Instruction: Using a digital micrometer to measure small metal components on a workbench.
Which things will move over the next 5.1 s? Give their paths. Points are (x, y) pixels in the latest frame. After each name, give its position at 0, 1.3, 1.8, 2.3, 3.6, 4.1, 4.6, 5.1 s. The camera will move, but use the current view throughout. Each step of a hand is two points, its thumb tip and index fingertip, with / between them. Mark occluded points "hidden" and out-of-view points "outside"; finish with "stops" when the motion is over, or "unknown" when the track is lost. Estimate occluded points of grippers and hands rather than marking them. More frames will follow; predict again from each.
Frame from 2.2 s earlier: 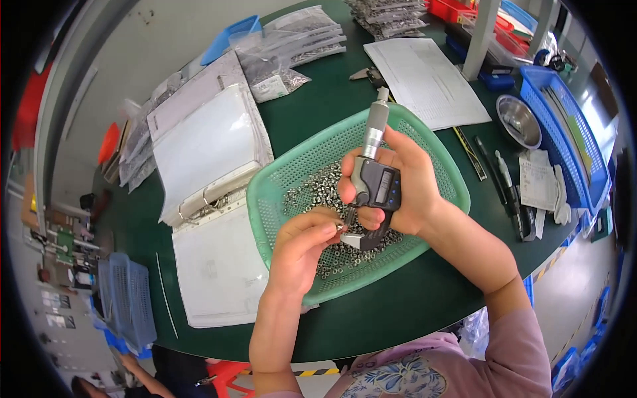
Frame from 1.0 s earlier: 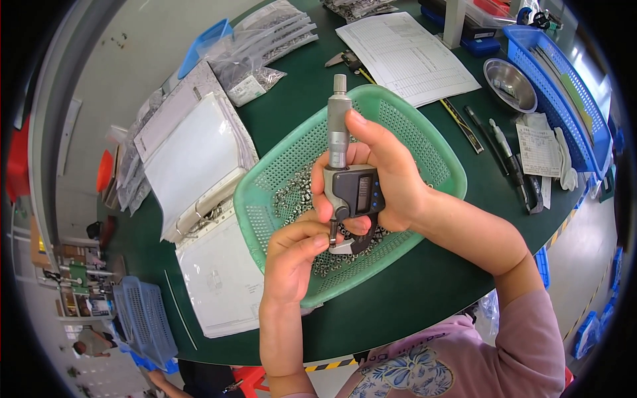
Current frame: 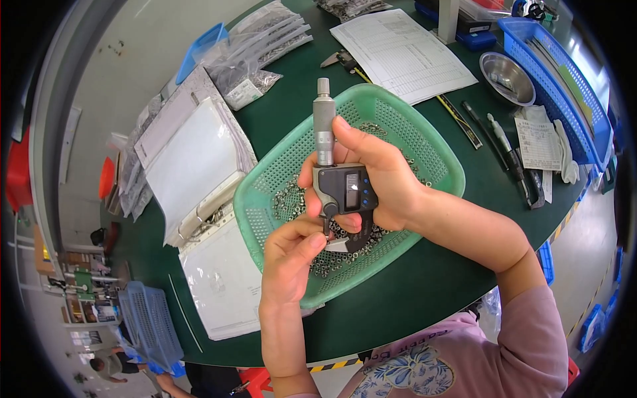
digital micrometer: (338, 185) (345, 176) (354, 159) (346, 184) (340, 199) (339, 203) (348, 169) (346, 166)
small metal nut: (327, 238) (325, 220) hidden hidden hidden hidden hidden hidden
small metal nut: hidden hidden hidden (320, 229) (324, 252) (324, 255) hidden hidden
left hand: (320, 237)/(326, 233) (318, 223)/(317, 216) (348, 247)/(341, 237) (316, 236)/(312, 224) (334, 265)/(319, 245) (330, 262)/(321, 243) (313, 227)/(312, 215) (332, 239)/(329, 222)
right hand: (343, 115)/(310, 186) (343, 113)/(316, 174) (370, 101)/(329, 144) (351, 115)/(316, 176) (349, 127)/(308, 208) (327, 144)/(310, 216) (352, 112)/(318, 163) (350, 119)/(316, 155)

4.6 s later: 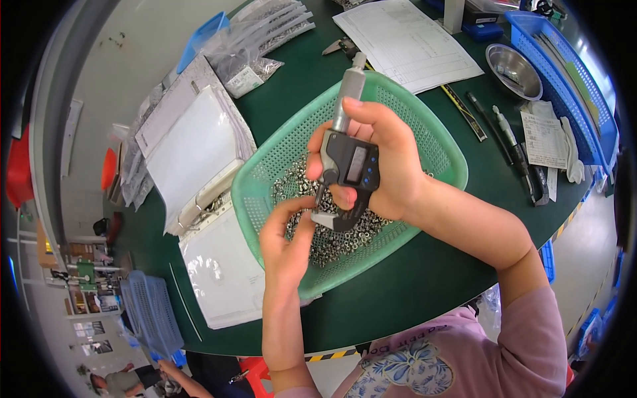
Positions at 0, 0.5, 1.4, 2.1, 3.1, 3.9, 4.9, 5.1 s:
digital micrometer: (346, 157) (345, 154) (342, 171) hidden (343, 171) stops
left hand: (312, 216)/(311, 204) (332, 228)/(329, 211) (310, 228)/(311, 215) (313, 228)/(311, 215) (315, 231)/(314, 220) stops
right hand: (350, 98)/(315, 151) (349, 105)/(314, 142) (350, 100)/(312, 165) unknown

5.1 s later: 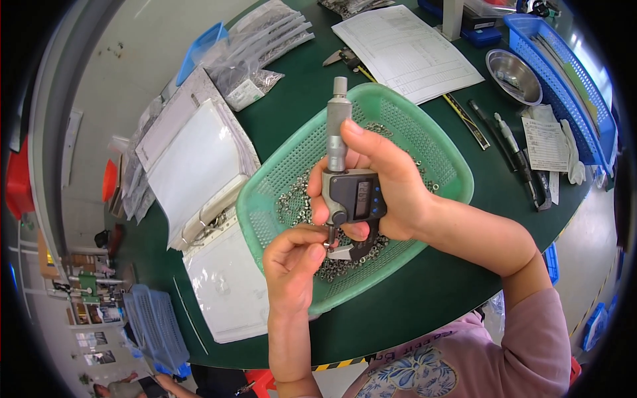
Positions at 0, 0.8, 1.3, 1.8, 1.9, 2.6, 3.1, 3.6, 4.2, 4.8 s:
small metal nut: hidden hidden hidden hidden hidden hidden (312, 241) (328, 253) (330, 256) hidden
left hand: (319, 250)/(320, 240) (317, 245)/(325, 242) (319, 245)/(326, 240) (318, 241)/(322, 238) (313, 236)/(314, 234) (338, 226)/(331, 208) (303, 240)/(317, 239) (317, 252)/(325, 252) (317, 255)/(328, 247) (322, 247)/(317, 234)
right hand: (352, 116)/(314, 193) (350, 121)/(310, 194) (346, 125)/(313, 194) (344, 120)/(305, 192) (345, 116)/(306, 186) (351, 115)/(310, 175) (355, 117)/(315, 180) (343, 127)/(312, 199) (338, 129)/(314, 207) (351, 114)/(311, 173)

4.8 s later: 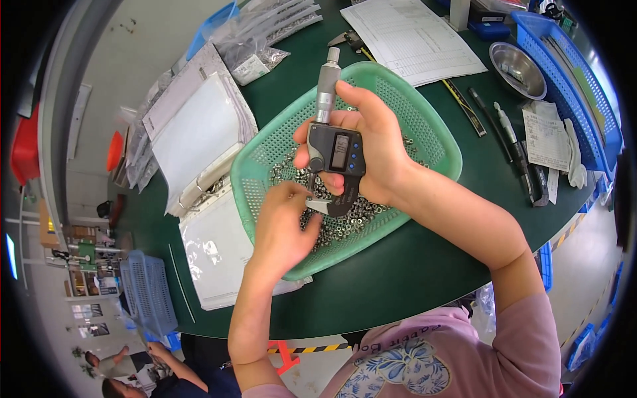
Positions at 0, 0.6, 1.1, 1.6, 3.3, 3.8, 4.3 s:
digital micrometer: (333, 146) (333, 153) (332, 158) (330, 160) (330, 157) (327, 157) (324, 160)
small metal nut: hidden (306, 197) (315, 208) (318, 213) (309, 205) stops
left hand: (313, 216)/(308, 203) (300, 197)/(310, 194) (303, 205)/(316, 208) (306, 209)/(319, 211) (305, 212)/(297, 208) stops
right hand: (344, 84)/(303, 138) (342, 88)/(302, 147) (339, 92)/(302, 154) (331, 92)/(301, 161) (337, 93)/(300, 151) (330, 94)/(301, 156) (323, 96)/(295, 158)

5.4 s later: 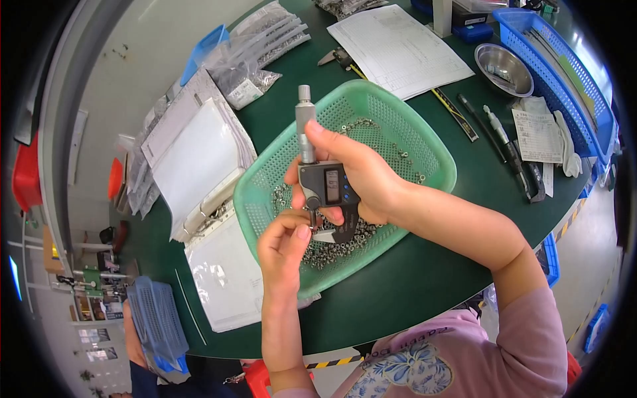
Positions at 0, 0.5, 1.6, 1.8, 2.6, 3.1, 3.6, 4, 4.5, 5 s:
digital micrometer: (322, 182) (324, 170) (330, 177) (328, 181) (326, 187) (326, 186) (329, 183) (327, 184) (327, 186) (336, 165)
small metal nut: hidden hidden (306, 222) (316, 228) (320, 236) (320, 235) (318, 230) (319, 232) (321, 237) hidden
left hand: (307, 229)/(309, 227) (323, 227)/(317, 212) (299, 223)/(307, 222) (307, 228)/(313, 226) (312, 236)/(318, 236) (312, 236)/(316, 232) (314, 235)/(313, 229) (316, 237)/(315, 231) (315, 238)/(315, 231) (314, 228)/(311, 214)
right hand: (316, 124)/(293, 181) (332, 112)/(296, 160) (333, 118)/(302, 174) (329, 121)/(299, 180) (313, 129)/(301, 192) (315, 127)/(299, 190) (327, 124)/(300, 181) (323, 123)/(300, 183) (316, 127)/(300, 189) (342, 109)/(305, 160)

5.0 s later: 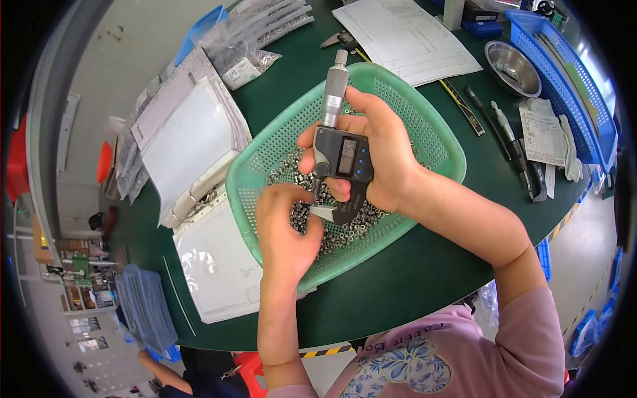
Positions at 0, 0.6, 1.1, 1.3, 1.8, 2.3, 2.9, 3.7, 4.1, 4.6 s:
digital micrometer: (339, 150) (335, 156) (331, 171) (331, 171) (330, 172) (334, 156) (334, 155) (333, 168) stops
left hand: (310, 217)/(307, 202) (323, 216)/(320, 208) (308, 221)/(315, 221) (310, 223)/(317, 224) (311, 224)/(317, 224) (307, 210)/(303, 201) (337, 220)/(335, 200) (309, 216)/(321, 217) (310, 220)/(321, 223) (304, 215)/(313, 218)
right hand: (349, 90)/(306, 144) (344, 95)/(303, 151) (333, 105)/(298, 170) (331, 105)/(300, 171) (321, 107)/(301, 175) (339, 95)/(301, 151) (341, 95)/(304, 148) (336, 103)/(300, 166) (329, 110)/(300, 173) (320, 109)/(300, 173)

